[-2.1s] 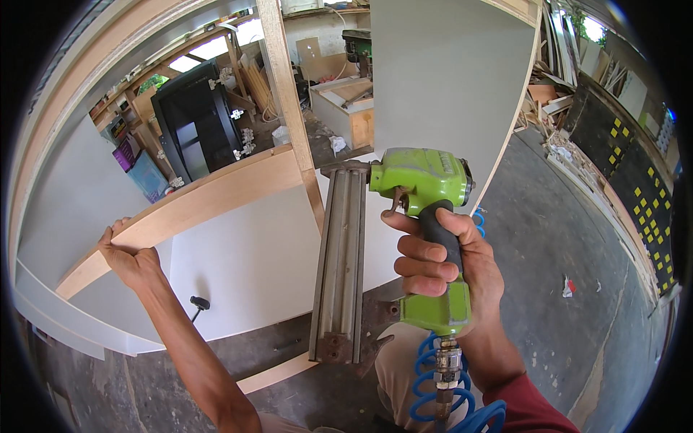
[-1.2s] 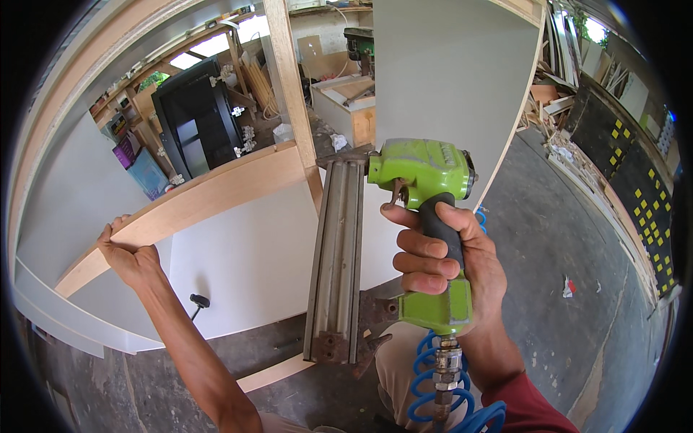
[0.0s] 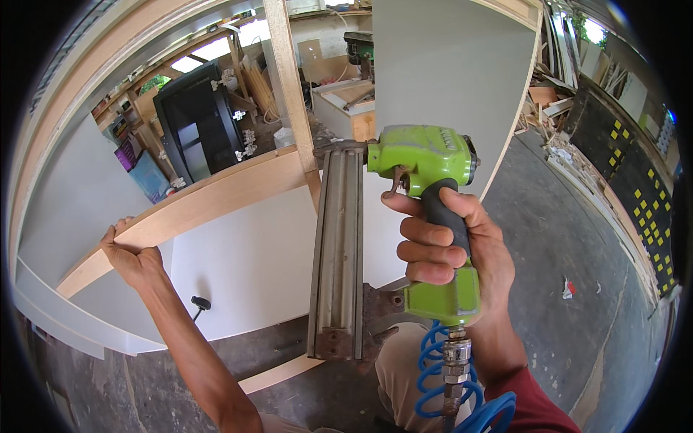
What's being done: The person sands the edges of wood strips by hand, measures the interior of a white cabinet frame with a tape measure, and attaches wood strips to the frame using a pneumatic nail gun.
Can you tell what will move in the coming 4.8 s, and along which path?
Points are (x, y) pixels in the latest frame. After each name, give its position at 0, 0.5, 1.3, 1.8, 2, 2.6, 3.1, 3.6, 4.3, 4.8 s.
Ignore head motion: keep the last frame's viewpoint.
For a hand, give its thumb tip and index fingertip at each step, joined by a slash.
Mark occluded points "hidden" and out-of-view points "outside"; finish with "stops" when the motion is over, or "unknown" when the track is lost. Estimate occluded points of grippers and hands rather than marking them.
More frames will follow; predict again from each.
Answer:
green pneumatic nail gun with blue coiled hose: (406, 198) (406, 198) (405, 198) (453, 235) (456, 271) (456, 307) (379, 321) (293, 338) (122, 382) (77, 369)
left hand: (111, 226)/(114, 229) (111, 226)/(113, 228) (109, 227)/(112, 230) (109, 224)/(120, 219) (161, 222)/(176, 207) (292, 183)/(261, 171) (272, 317)/(261, 303) (169, 400)/(167, 399) (119, 390)/(128, 385) (70, 374)/(80, 370)
right hand: (452, 191)/(404, 196) (452, 191)/(404, 196) (454, 190)/(410, 199) (462, 235)/(447, 241) (458, 276)/(456, 281) (454, 319)/(454, 320) (393, 329)/(395, 328) (308, 348)/(316, 343) (137, 401)/(134, 383) (99, 333)/(97, 317)

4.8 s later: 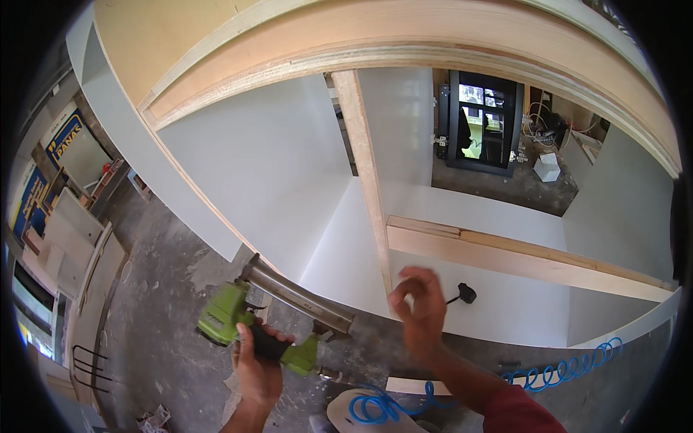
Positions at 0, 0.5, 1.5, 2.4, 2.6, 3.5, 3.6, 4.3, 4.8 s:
green pneumatic nail gun with blue coiled hose: (260, 319) (273, 273) (297, 259) (293, 260) (297, 261) (305, 269) stops
left hand: (239, 326)/(262, 321) (247, 273)/(272, 271) (265, 258)/(288, 258) (261, 263)/(291, 263) (264, 265)/(295, 266) (273, 265)/(306, 260) (272, 265)/(304, 261) (271, 268)/(299, 265) (273, 271)/(302, 266)
right hand: (385, 299)/(400, 277) (404, 249)/(412, 233) (407, 226)/(419, 212) (389, 225)/(398, 213) (388, 223)/(398, 211) (394, 221)/(402, 211) stops

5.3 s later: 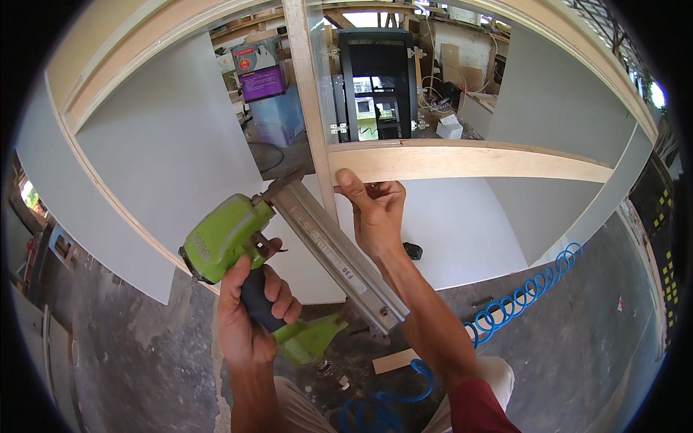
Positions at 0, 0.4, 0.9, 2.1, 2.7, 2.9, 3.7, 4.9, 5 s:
green pneumatic nail gun with blue coiled hose: (266, 257) (257, 257) (260, 259) (288, 261) (297, 260) (288, 259) (297, 258) (309, 306) (350, 314)
left hand: (239, 255)/(273, 241) (230, 257)/(265, 239) (235, 260)/(264, 242) (260, 264)/(292, 245) (267, 263)/(301, 245) (256, 262)/(292, 244) (261, 258)/(300, 242) (286, 329)/(318, 284) (367, 360)/(369, 292)
right hand: (343, 175)/(346, 168) (346, 175)/(347, 173) (342, 175)/(344, 169) (343, 178)/(342, 172) (344, 178)/(342, 172) (346, 176)/(344, 170) (345, 181)/(345, 174) (406, 255)/(393, 260) (464, 274)/(450, 275)

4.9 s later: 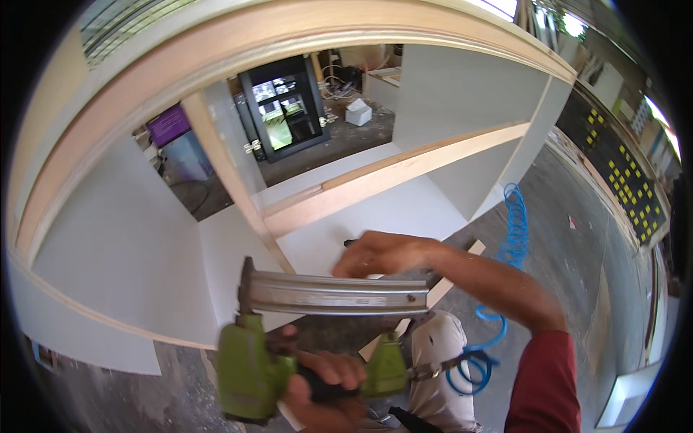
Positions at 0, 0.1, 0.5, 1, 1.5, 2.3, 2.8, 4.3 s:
green pneumatic nail gun with blue coiled hose: (292, 349) (326, 345) (451, 265) (509, 346) hidden (235, 372) (258, 364) (183, 314)
left hand: (286, 374)/(291, 326) (352, 375)/(333, 320) (467, 288)/(450, 249) (479, 340)/(465, 316) (514, 365)/(479, 364) (272, 228)/(282, 234) (260, 217)/(276, 217) (267, 224)/(290, 227)
right hand: (351, 269)/(342, 274) (406, 267)/(395, 269) (490, 331)/(501, 281) (517, 360)/(528, 352) unknown

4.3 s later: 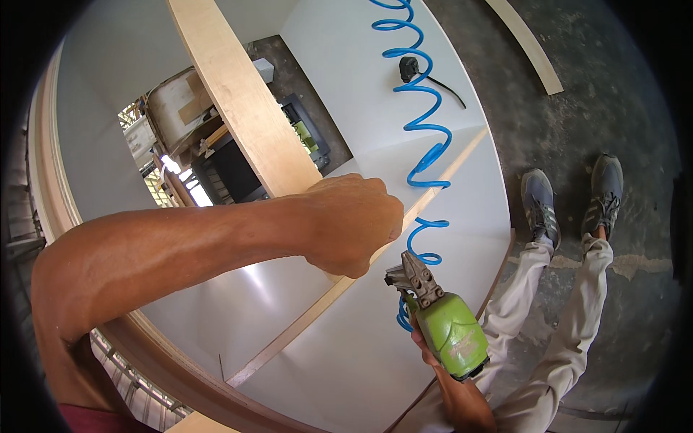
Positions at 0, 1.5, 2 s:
green pneumatic nail gun with blue coiled hose: (442, 323) (416, 328) (424, 319)
right hand: (438, 322)/(421, 313) (403, 318)/(388, 304) (421, 319)/(399, 303)

